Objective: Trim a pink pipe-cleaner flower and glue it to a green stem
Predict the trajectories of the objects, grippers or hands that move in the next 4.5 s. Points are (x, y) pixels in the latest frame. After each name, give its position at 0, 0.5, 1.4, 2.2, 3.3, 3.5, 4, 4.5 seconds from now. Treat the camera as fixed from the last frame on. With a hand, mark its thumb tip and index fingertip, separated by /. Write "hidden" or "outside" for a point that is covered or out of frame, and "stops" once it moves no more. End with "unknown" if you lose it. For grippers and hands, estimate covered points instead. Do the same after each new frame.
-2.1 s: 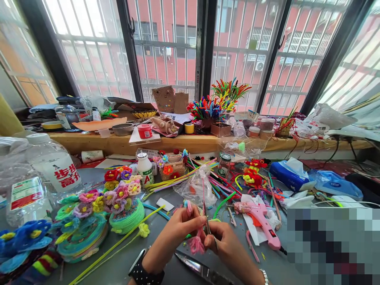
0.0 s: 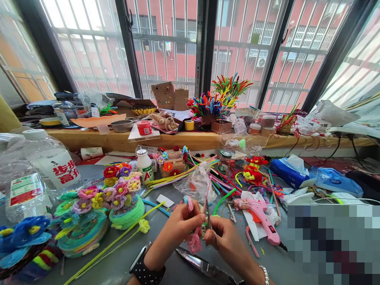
pink pipe-cleaner flower: (194, 241) (195, 242) (195, 239) (197, 243) (213, 234) (213, 233) (203, 211) (203, 208)
small metal scissors: (208, 219) (209, 218) (208, 217) (215, 213) (225, 209) (226, 208) (215, 213) (211, 221)
left hand: (208, 216)/(197, 222) (208, 218)/(198, 223) (209, 215)/(198, 221) (212, 219)/(200, 225) (216, 220)/(212, 227) (216, 222)/(217, 224) (209, 208)/(204, 205) (208, 210)/(200, 200)
right hand: (205, 232)/(211, 245) (202, 229)/(214, 243) (211, 228)/(208, 240) (210, 219)/(217, 235) (216, 210)/(222, 225) (217, 209)/(223, 223) (215, 220)/(209, 231) (204, 236)/(215, 241)

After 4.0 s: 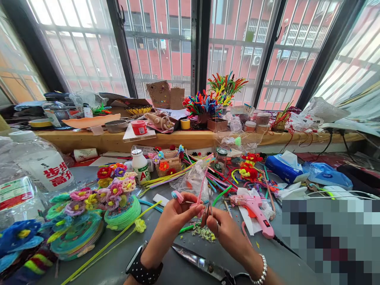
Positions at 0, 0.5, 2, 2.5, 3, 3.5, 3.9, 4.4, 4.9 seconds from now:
pink pipe-cleaner flower: (198, 209) (198, 206) (198, 209) (196, 208) (189, 194) (194, 188) (207, 191) (209, 184) (205, 181)
small metal scissors: (210, 211) (206, 218) (205, 220) (206, 213) (213, 211) (213, 208) (222, 202) (226, 197) (209, 216)
left hand: (204, 206)/(199, 203) (203, 208)/(195, 198) (204, 208)/(197, 209) (202, 206)/(198, 208) (188, 201)/(195, 200) (204, 206)/(203, 209) (209, 212)/(208, 216) (209, 214)/(209, 217) (207, 209)/(205, 216)
right hand: (209, 217)/(205, 228) (199, 233)/(210, 237) (193, 227)/(213, 235) (201, 225)/(214, 235) (204, 217)/(208, 231) (203, 216)/(207, 226) (210, 205)/(213, 216) (219, 198)/(213, 210) (209, 228)/(203, 238)

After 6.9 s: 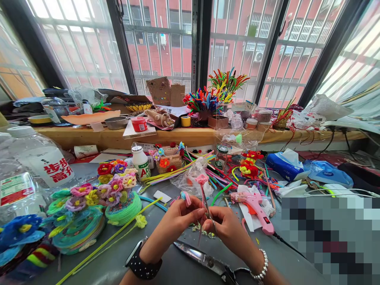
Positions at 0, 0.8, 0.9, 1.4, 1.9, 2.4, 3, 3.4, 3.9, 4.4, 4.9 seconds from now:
right hand: (203, 222)/(215, 232) (209, 222)/(210, 235) (208, 222)/(211, 234) (206, 222)/(207, 231) (203, 219)/(214, 229) (203, 219)/(214, 229) (204, 222)/(209, 232) (206, 227)/(208, 234) (204, 223)/(207, 234) (209, 222)/(203, 234) (202, 222)/(209, 232)

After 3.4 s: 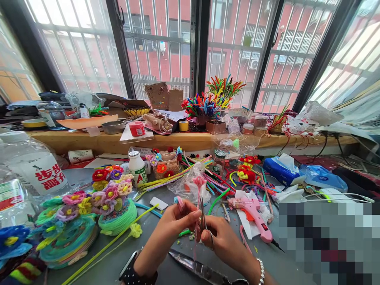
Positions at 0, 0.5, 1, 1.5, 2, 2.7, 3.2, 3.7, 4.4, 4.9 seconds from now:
left hand: (203, 212)/(198, 218) (206, 217)/(199, 222) (205, 215)/(197, 221) (207, 218)/(198, 224) (207, 217)/(198, 224) (206, 218)/(198, 222) (208, 219)/(199, 223) (206, 214)/(198, 221) stops
right hand: (203, 236)/(205, 244) (201, 231)/(204, 243) (206, 231)/(200, 243) (199, 230)/(206, 241) (205, 230)/(198, 241) (198, 229)/(202, 242) (203, 230)/(201, 242) (200, 226)/(206, 239) (208, 227)/(201, 242) (202, 228)/(206, 241)

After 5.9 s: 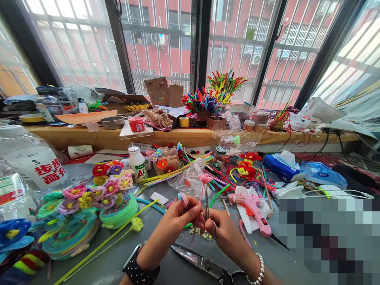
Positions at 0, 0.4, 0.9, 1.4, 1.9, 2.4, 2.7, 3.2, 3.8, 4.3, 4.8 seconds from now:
small metal scissors: (207, 211) (208, 210) (205, 213) (204, 213) (205, 214) (205, 213) (205, 216) (203, 217) (203, 219) (206, 212) (202, 219)
right hand: (207, 222)/(202, 236) (205, 220)/(206, 233) (200, 228)/(209, 235) (206, 225)/(205, 236) (205, 226)/(204, 236) (200, 224)/(206, 236) (208, 229)/(201, 239) (204, 231)/(198, 239) (203, 235)/(203, 240) (200, 223)/(211, 234) (204, 236)/(203, 240)

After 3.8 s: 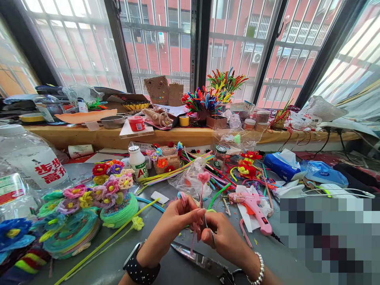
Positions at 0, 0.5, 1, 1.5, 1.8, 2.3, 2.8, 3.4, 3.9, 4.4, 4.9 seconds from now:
pink pipe-cleaner flower: (204, 179) (201, 173) (205, 176) (196, 172) (206, 175) (203, 170) (212, 170) (203, 166) (201, 166) (202, 168) (205, 165)
small metal scissors: (204, 218) (207, 211) (203, 219) (204, 214) (204, 217) (207, 211) (206, 216) (205, 215) (204, 214) (205, 213) (207, 211)
right hand: (204, 234)/(204, 239) (201, 222)/(212, 233) (205, 235)/(204, 239) (201, 228)/(206, 240) (204, 233)/(204, 239) (202, 222)/(207, 234) (208, 231)/(201, 241) (201, 230)/(207, 238) (197, 228)/(210, 239) (198, 225)/(209, 239) (200, 220)/(213, 233)

